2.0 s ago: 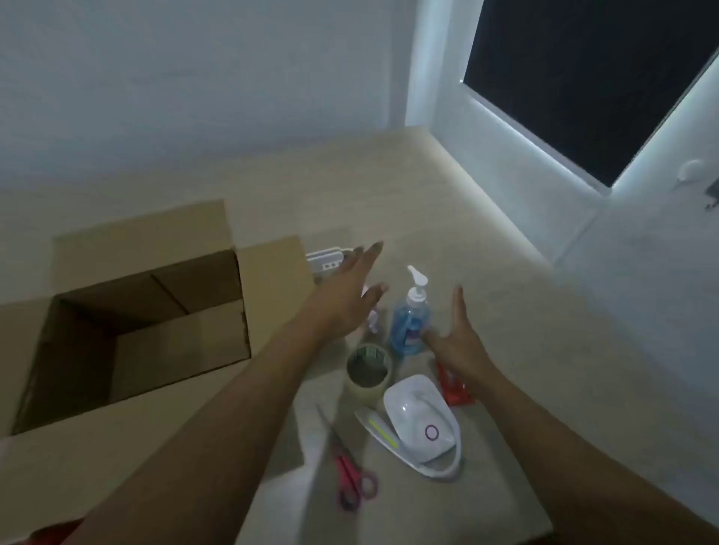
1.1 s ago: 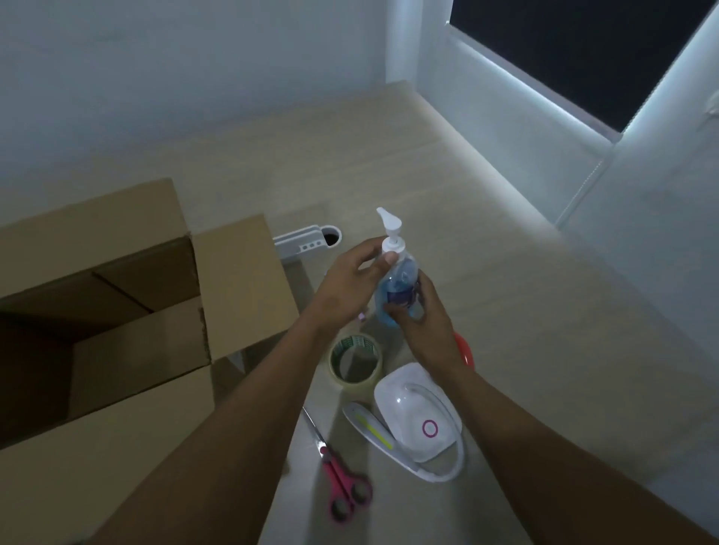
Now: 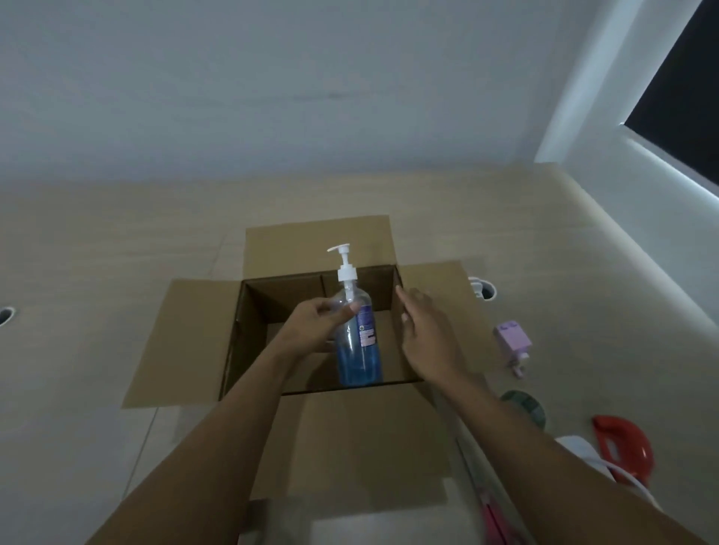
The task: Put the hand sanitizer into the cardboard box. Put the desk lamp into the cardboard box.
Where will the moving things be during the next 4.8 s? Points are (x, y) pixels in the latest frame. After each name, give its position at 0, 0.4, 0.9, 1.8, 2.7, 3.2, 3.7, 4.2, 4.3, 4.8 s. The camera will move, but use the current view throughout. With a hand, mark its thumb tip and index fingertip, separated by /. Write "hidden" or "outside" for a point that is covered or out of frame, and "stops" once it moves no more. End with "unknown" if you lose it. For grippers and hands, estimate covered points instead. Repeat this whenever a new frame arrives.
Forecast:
blue hand sanitizer pump bottle: (356, 331) (379, 343) (386, 352) (387, 356) (384, 342) stops
white gooseneck desk lamp: (586, 458) (586, 458) (586, 458) (586, 458) (586, 458) (586, 458) (595, 504) (608, 501) (623, 491) (564, 334)
left hand: (359, 303)/(349, 306) (375, 309)/(378, 324) (394, 334)/(382, 337) (374, 351)/(388, 334) (546, 331)/(544, 309) (600, 503)/(577, 445) (583, 515)/(569, 479) (590, 524)/(589, 478) (601, 513)/(601, 467) (526, 352)/(496, 288)
right hand: (405, 315)/(400, 284) (413, 330)/(410, 292) (413, 333)/(411, 293) (409, 332)/(412, 294) (575, 370)/(598, 343) (625, 452)/(619, 429) (626, 471)/(593, 468) (648, 480)/(616, 464) (669, 473)/(631, 457) (618, 316)/(599, 322)

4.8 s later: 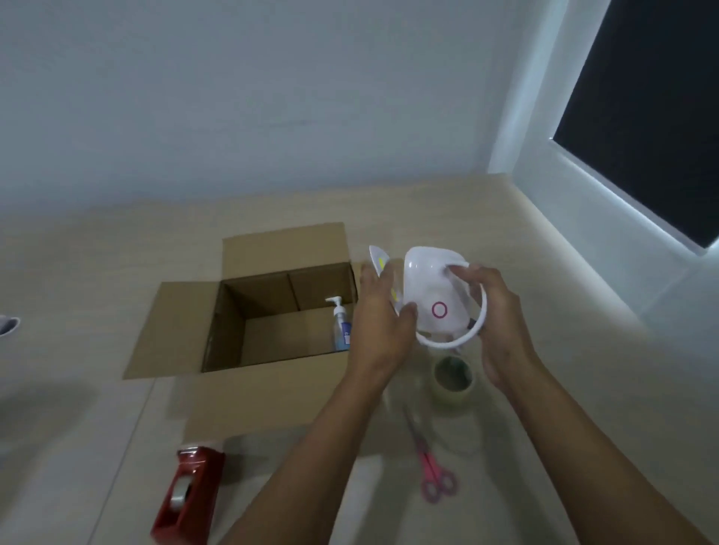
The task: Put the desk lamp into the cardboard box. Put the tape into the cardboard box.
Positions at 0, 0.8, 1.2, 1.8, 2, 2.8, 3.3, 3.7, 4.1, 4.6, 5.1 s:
white gooseneck desk lamp: (435, 292) (279, 326) (276, 334) (275, 356) (275, 358) (270, 353) (275, 350) stops
roll of beige packing tape: (453, 378) (453, 378) (453, 378) (453, 378) (453, 378) (453, 378) (453, 378) (453, 378) (447, 376) (496, 321) (338, 237)
left hand: (410, 307)/(392, 264) (264, 310)/(268, 324) (239, 319)/(245, 331) (238, 338)/(247, 343) (238, 340)/(252, 343) (241, 329)/(251, 328) (324, 282)/(334, 284) (464, 341)/(465, 326) (426, 360)/(420, 351) (476, 324)/(481, 297) (316, 241)/(315, 220)
right hand: (457, 273)/(446, 279) (272, 302)/(300, 296) (284, 310)/(282, 320) (297, 361)/(294, 356) (296, 358)/(293, 359) (292, 330)/(289, 340) (396, 291)/(394, 287) (494, 347)/(499, 333) (467, 376)/(467, 355) (521, 334)/(515, 303) (361, 241)/(360, 217)

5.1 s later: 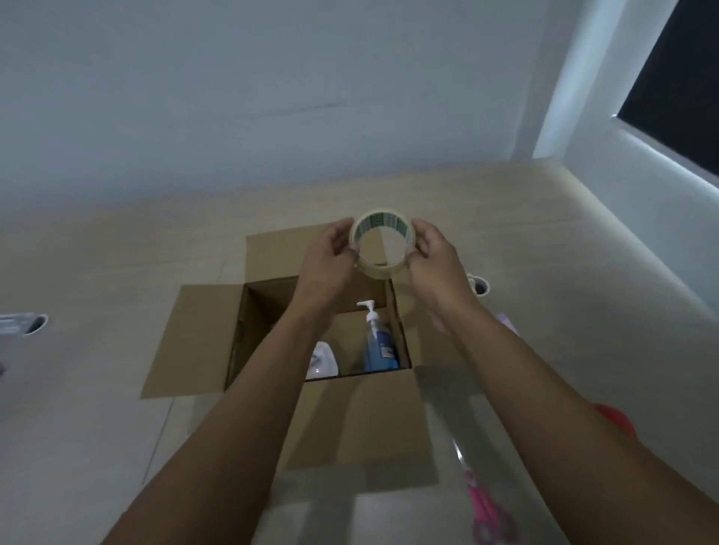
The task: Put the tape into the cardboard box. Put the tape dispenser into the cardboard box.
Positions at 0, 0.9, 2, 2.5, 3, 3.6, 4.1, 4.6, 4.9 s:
roll of beige packing tape: (382, 242) (288, 317) (282, 328) stops
small red D-shaped tape dispenser: (616, 419) (616, 419) (616, 419) (603, 427) (602, 388) (429, 242) (324, 303) (333, 318) (331, 322)
left hand: (357, 248)/(356, 222) (272, 320)/(271, 319) (558, 335)/(549, 317) (604, 412)/(591, 393) (599, 368)/(596, 351) (406, 236)/(403, 228) (304, 304)/(302, 302) (317, 314)/(324, 315) (322, 316)/(327, 322)
right hand: (411, 248)/(409, 218) (291, 328)/(291, 324) (634, 351)/(653, 332) (613, 439)/(615, 426) (629, 396)/(620, 392) (455, 238)/(451, 216) (336, 292)/(339, 284) (343, 308)/(342, 303) (342, 306)/(340, 310)

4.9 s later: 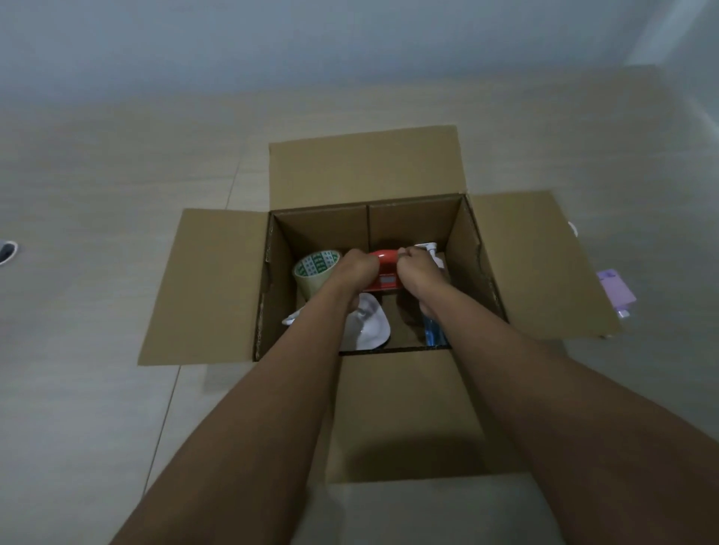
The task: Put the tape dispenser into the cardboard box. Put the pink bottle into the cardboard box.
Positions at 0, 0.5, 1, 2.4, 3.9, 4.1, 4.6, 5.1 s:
small boxy pink bottle: (615, 291) (615, 291) (615, 291) outside (399, 298) (401, 303) stops
left hand: (379, 262)/(382, 270) (446, 194)/(427, 187) outside outside (381, 262)/(391, 272) (383, 266)/(392, 282) (388, 275)/(396, 291) (382, 254)/(394, 274)
right hand: (404, 250)/(396, 254) (512, 207)/(514, 180) outside outside (417, 281)/(416, 276) (412, 286)/(411, 290) (417, 287)/(416, 291) (467, 271)/(459, 254)

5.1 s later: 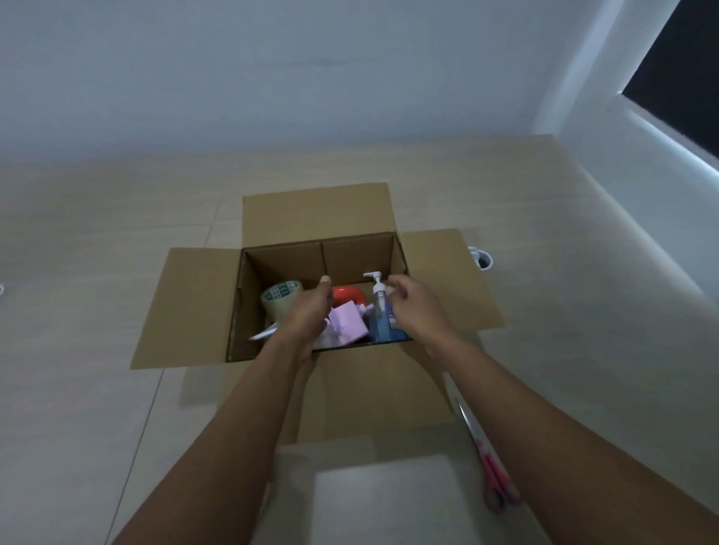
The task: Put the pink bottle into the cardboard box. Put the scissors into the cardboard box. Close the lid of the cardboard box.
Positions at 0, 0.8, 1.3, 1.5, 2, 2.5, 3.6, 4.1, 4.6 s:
pink-handled scissors: (491, 466) (491, 466) (493, 468) (489, 463) (491, 459) (538, 379) (336, 281) (336, 285) (431, 334)
left hand: (328, 276)/(339, 292) (510, 416)/(503, 389) (478, 392)/(480, 367) (390, 371)/(375, 346) (386, 372)/(369, 344) (353, 368)/(339, 350) (308, 350)/(295, 351) (310, 350)/(293, 355) (311, 343)/(307, 343)
right hand: (392, 286)/(388, 275) (551, 418)/(554, 384) (509, 486)/(514, 489) (487, 491)/(500, 474) (494, 482)/(502, 474) (528, 390)/(535, 385) (346, 281)/(340, 278) (353, 281)/(348, 274) (410, 307)/(416, 264)

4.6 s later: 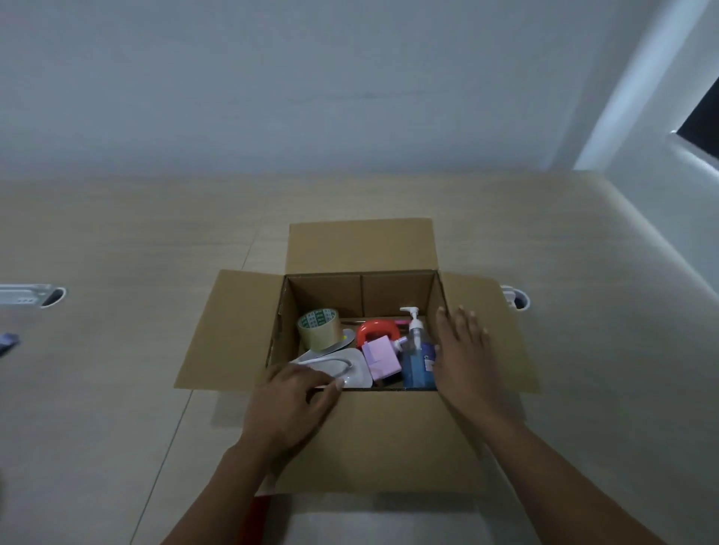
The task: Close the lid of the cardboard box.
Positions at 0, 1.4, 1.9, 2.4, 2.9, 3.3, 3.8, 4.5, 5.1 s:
brown cardboard box: (359, 337) (433, 408) (452, 422) (436, 407) (429, 402) (431, 403) (431, 413) stops
left hand: (338, 378)/(334, 377) (302, 395)/(281, 374) (275, 354)/(287, 346) (387, 415)/(394, 391) (384, 325)/(326, 285) (320, 298)/(354, 312) (355, 334)/(360, 326) (359, 357)/(359, 345) (333, 502)/(352, 392)
right hand: (440, 348)/(448, 304) (556, 399)/(560, 385) (671, 376)/(667, 414) (480, 428)/(462, 390) (474, 427)/(461, 388) (472, 426)/(464, 386) (471, 426)/(462, 387) (507, 381)/(498, 353) (498, 387)/(488, 357)

